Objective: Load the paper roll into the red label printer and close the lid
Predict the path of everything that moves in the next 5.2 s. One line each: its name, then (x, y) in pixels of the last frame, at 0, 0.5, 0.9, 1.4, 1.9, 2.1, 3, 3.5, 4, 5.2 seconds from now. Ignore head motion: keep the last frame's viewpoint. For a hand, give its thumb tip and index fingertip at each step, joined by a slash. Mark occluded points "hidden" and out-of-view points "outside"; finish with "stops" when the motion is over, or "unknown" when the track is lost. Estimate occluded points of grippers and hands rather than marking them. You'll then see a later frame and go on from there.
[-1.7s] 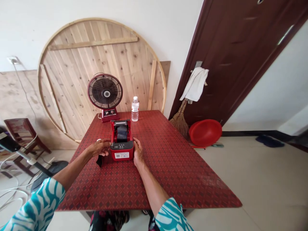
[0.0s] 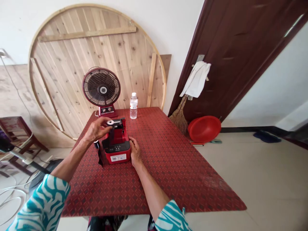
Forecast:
dark paper roll with white core: (110, 125) (93, 126) (102, 136) stops
dark paper roll with white core and long tail: (97, 144) (97, 144) (97, 144) (97, 144) (97, 144) (97, 144) (120, 139) stops
left hand: (112, 129)/(112, 124) (97, 127)/(95, 124) (101, 135)/(102, 134) (109, 143)/(104, 151) (96, 136)/(98, 137) (94, 143)/(95, 137) (120, 141)/(124, 140) (107, 136)/(110, 136) (112, 129)/(110, 118) (105, 145)/(105, 141)
right hand: (130, 141)/(128, 138) (131, 141)/(128, 138) (130, 141)/(128, 138) (133, 142)/(130, 138) (138, 143)/(134, 138) (137, 142)/(134, 138) stops

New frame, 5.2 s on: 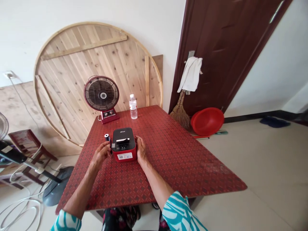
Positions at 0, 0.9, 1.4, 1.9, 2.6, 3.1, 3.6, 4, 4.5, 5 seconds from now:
dark paper roll with white core: (107, 137) (107, 137) (107, 137) (107, 137) (107, 137) (108, 138) (117, 134) (123, 138) (125, 140) hidden
dark paper roll with white core and long tail: (124, 140) (124, 140) (124, 140) (126, 138) (101, 142) stops
left hand: (110, 145)/(110, 142) (114, 147)/(115, 141) (120, 136)/(122, 134) (122, 137)/(127, 134) (104, 145)/(100, 141) (108, 140)/(108, 137) (116, 135)/(116, 131) (124, 140)/(127, 139) (123, 139)/(124, 140) (124, 149)/(126, 146)
right hand: (139, 138)/(135, 136) (138, 139)/(134, 137) (137, 138)/(134, 136) (137, 139)/(134, 136) (137, 139)/(135, 137) (137, 139)/(135, 137) (137, 139)/(134, 136) (136, 139)/(133, 136) (137, 138)/(135, 135) (133, 121)/(130, 119)

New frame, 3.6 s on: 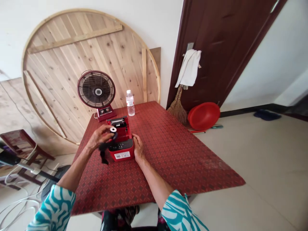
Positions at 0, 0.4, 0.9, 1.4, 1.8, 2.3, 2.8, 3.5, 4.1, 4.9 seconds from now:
dark paper roll with white core: (114, 133) (121, 137) (122, 139) hidden hidden hidden hidden hidden hidden (121, 138)
left hand: (112, 134)/(113, 130) (121, 138)/(124, 138) (119, 138)/(121, 139) (120, 149)/(123, 146) (115, 151)/(112, 139) (114, 150)/(113, 142) (111, 144)/(111, 142) (113, 145)/(110, 146) (112, 146)/(109, 146) (117, 135)/(120, 135)
right hand: (134, 137)/(131, 135) (133, 137)/(130, 134) (135, 136)/(132, 133) (130, 119)/(127, 116) (133, 133)/(127, 133) (133, 136)/(129, 131) (136, 136)/(132, 133) stops

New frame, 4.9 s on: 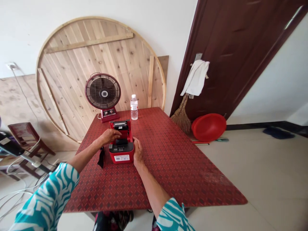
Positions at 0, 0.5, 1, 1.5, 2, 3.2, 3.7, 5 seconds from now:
dark paper roll with white core: (122, 140) (122, 139) (103, 127) (104, 137) stops
dark paper roll with white core and long tail: (98, 144) (98, 144) (98, 144) (98, 144) (99, 144) (122, 142) stops
left hand: (118, 137)/(121, 137) (123, 140)/(126, 139) (104, 128)/(104, 123) (104, 137)/(102, 133) (101, 145)/(100, 142) (114, 128)/(116, 123) (110, 132)/(114, 132) (105, 142)/(105, 139)

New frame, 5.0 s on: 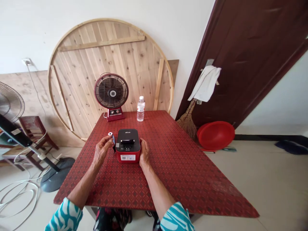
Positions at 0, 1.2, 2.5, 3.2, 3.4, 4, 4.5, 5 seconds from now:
dark paper roll with white core and long tail: (128, 142) (128, 142) (128, 142) (127, 140) (127, 141) (105, 138) (106, 142) (106, 142)
left hand: (113, 140)/(112, 137) (119, 145)/(118, 141) (122, 126)/(118, 119) (128, 141)/(131, 141) (128, 143)/(130, 142) (106, 140)/(104, 135) (111, 136)/(112, 135) (115, 132)/(116, 127)

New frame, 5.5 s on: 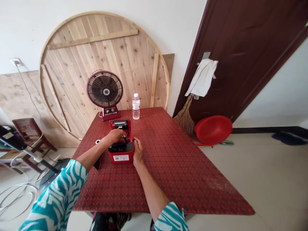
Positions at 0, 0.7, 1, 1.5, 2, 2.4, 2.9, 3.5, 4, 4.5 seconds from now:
left hand: (122, 141)/(125, 140) (115, 123)/(113, 117) (109, 125)/(113, 124) (110, 142)/(116, 142) (106, 143)/(109, 139) (111, 145)/(109, 143) (111, 147)/(108, 144) (111, 147)/(108, 143) (119, 137)/(120, 136) (123, 140)/(125, 140)

